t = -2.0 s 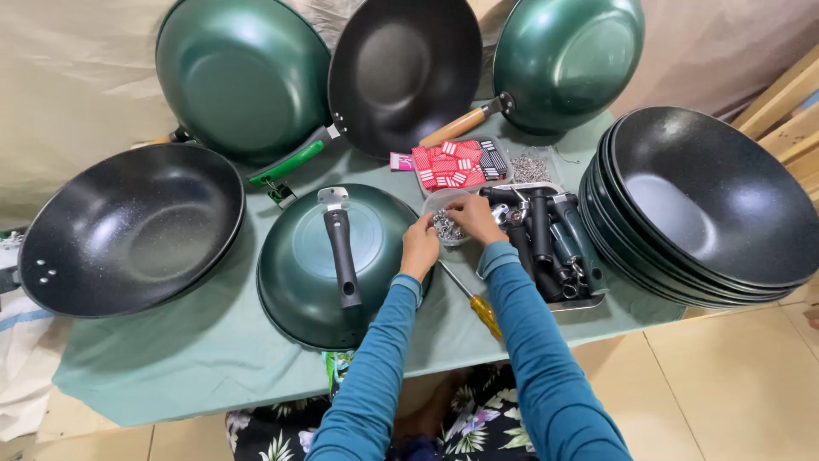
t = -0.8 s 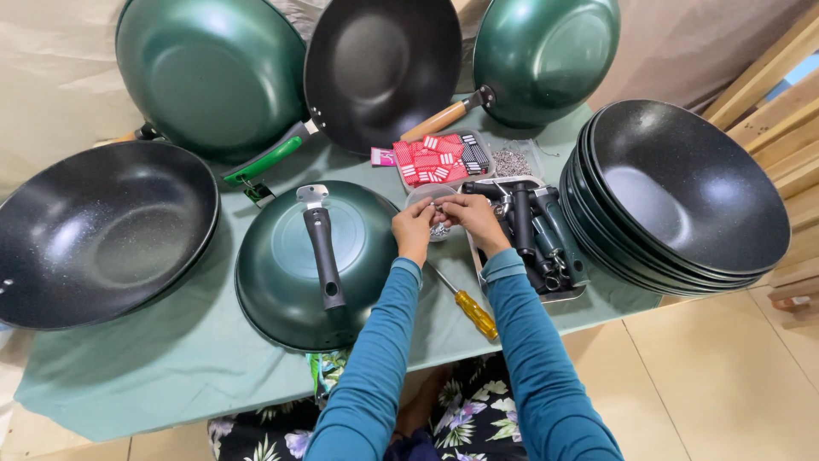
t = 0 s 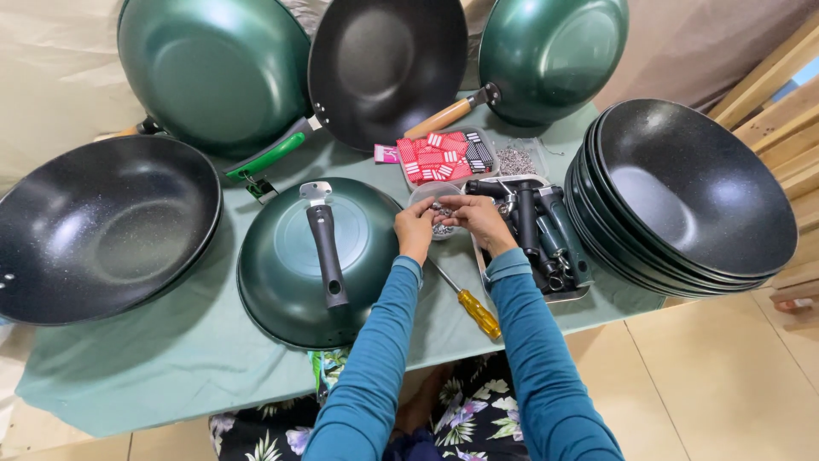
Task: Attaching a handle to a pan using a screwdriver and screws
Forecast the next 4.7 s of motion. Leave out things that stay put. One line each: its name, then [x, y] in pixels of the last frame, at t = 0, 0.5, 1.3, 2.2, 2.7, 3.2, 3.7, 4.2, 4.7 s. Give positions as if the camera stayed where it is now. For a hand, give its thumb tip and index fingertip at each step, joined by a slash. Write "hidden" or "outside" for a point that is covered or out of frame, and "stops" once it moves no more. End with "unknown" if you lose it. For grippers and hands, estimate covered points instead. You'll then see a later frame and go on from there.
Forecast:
black pan handle with metal bracket: [325, 245] [325, 245] [325, 245] [332, 251] [394, 290] [409, 378] [376, 418] stops
left hand: [433, 211]/[434, 198] [435, 214]/[437, 199] [425, 242]/[428, 226] [299, 349]/[305, 344] [302, 341]/[295, 332] [316, 333]/[336, 339] [319, 334]/[350, 335] [348, 338]/[353, 336] [347, 338]/[351, 337]
right hand: [454, 215]/[440, 197] [455, 215]/[445, 196] [399, 219]/[391, 222] [337, 277]/[352, 297] [399, 332]/[401, 348] [416, 431]/[403, 401] outside/[377, 437] outside/[368, 428] outside/[362, 433]

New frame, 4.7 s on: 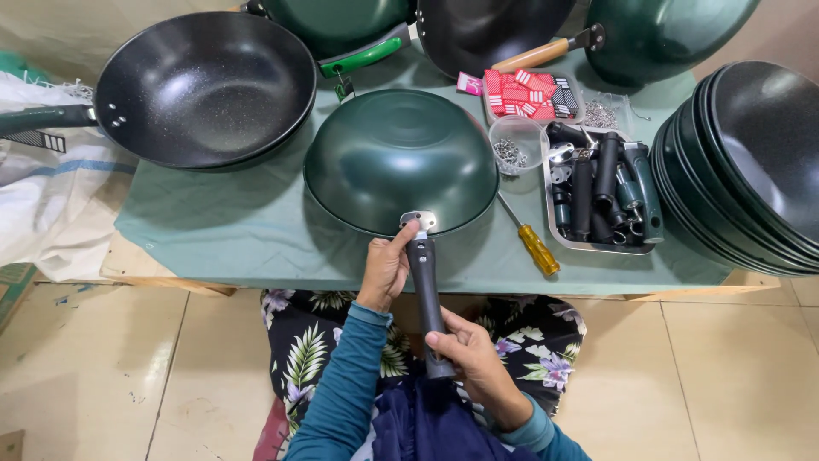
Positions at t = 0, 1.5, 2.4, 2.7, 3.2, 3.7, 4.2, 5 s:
small silver screw and nut: hidden hidden hidden hidden [472, 270] [469, 254] [448, 240] hidden
right hand: [427, 336]/[419, 305] [429, 335]/[418, 309] [427, 335]/[416, 312] [434, 333]/[421, 306] [490, 256]/[470, 245] [470, 261]/[467, 239] [456, 231]/[449, 233] [423, 210]/[418, 202]

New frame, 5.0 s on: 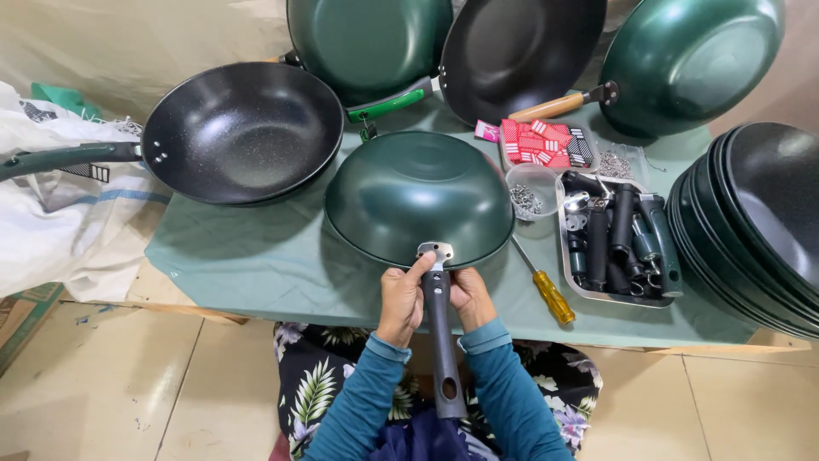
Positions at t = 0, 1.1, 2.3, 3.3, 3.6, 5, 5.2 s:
left hand: [438, 254]/[432, 264] [434, 253]/[421, 271] [431, 257]/[430, 259] [431, 251]/[430, 251] stops
right hand: [437, 252]/[432, 243] [441, 253]/[436, 248] [508, 269]/[508, 254] [435, 242]/[422, 238] [434, 241]/[423, 239] stops

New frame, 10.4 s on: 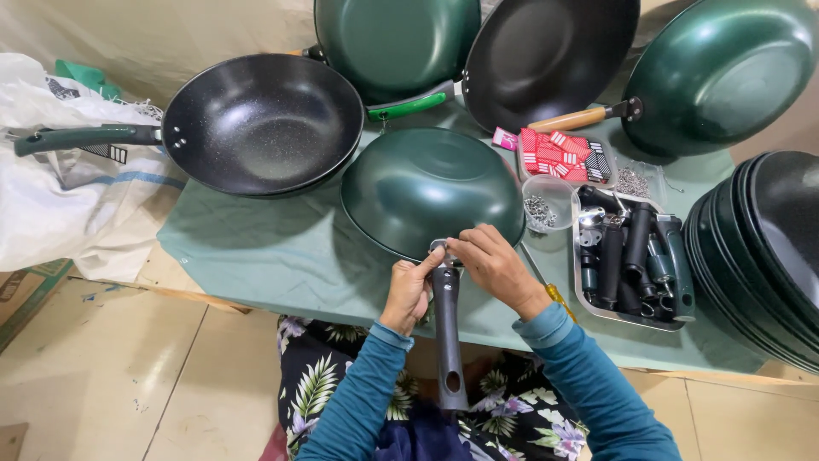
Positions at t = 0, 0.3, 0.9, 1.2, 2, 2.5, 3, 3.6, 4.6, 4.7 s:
black pan handle with metal bracket: [447, 323] [446, 321] [445, 321] [445, 319] [445, 320] [444, 322] [442, 324] [433, 325] [426, 334] [426, 337]
left hand: [442, 253]/[441, 248] [441, 255]/[439, 250] [441, 254]/[439, 248] [442, 252]/[440, 246] [440, 256]/[439, 251] [441, 255]/[439, 250] [439, 259]/[437, 254] [433, 260]/[433, 259] [423, 285]/[418, 262] [430, 273]/[430, 250]
right hand: [454, 246]/[450, 243] [461, 250]/[449, 239] [486, 252]/[454, 241] [485, 249]/[453, 236] [451, 242]/[449, 242] [446, 245]/[446, 244] [445, 247]/[450, 251] [438, 253]/[444, 255] [432, 274]/[436, 272] [435, 273]/[438, 270]

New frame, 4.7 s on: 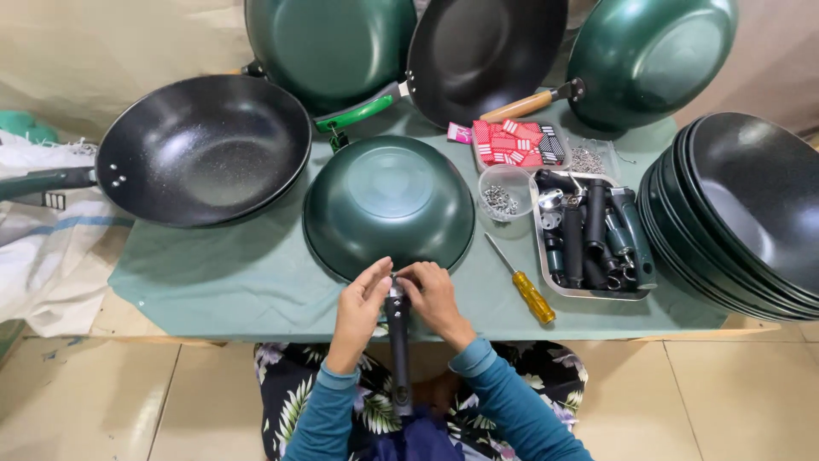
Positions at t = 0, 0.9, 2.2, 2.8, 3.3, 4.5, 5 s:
black pan handle with metal bracket: [398, 343] [395, 286] [395, 286] [395, 286] [395, 286] [402, 350] [407, 347]
small silver screw: hidden hidden hidden [488, 231] [451, 284] hidden [454, 306]
left hand: [390, 280]/[388, 256] [489, 197]/[491, 200] [502, 190]/[505, 191] [479, 230]/[479, 227] [449, 286]/[450, 280] [412, 318]/[387, 307] [411, 315]/[387, 301]
right hand: [398, 278]/[400, 275] [508, 202]/[506, 201] [510, 193]/[509, 195] [494, 229]/[494, 221] [453, 284]/[451, 280] [457, 303]/[456, 303] [459, 300]/[458, 300]

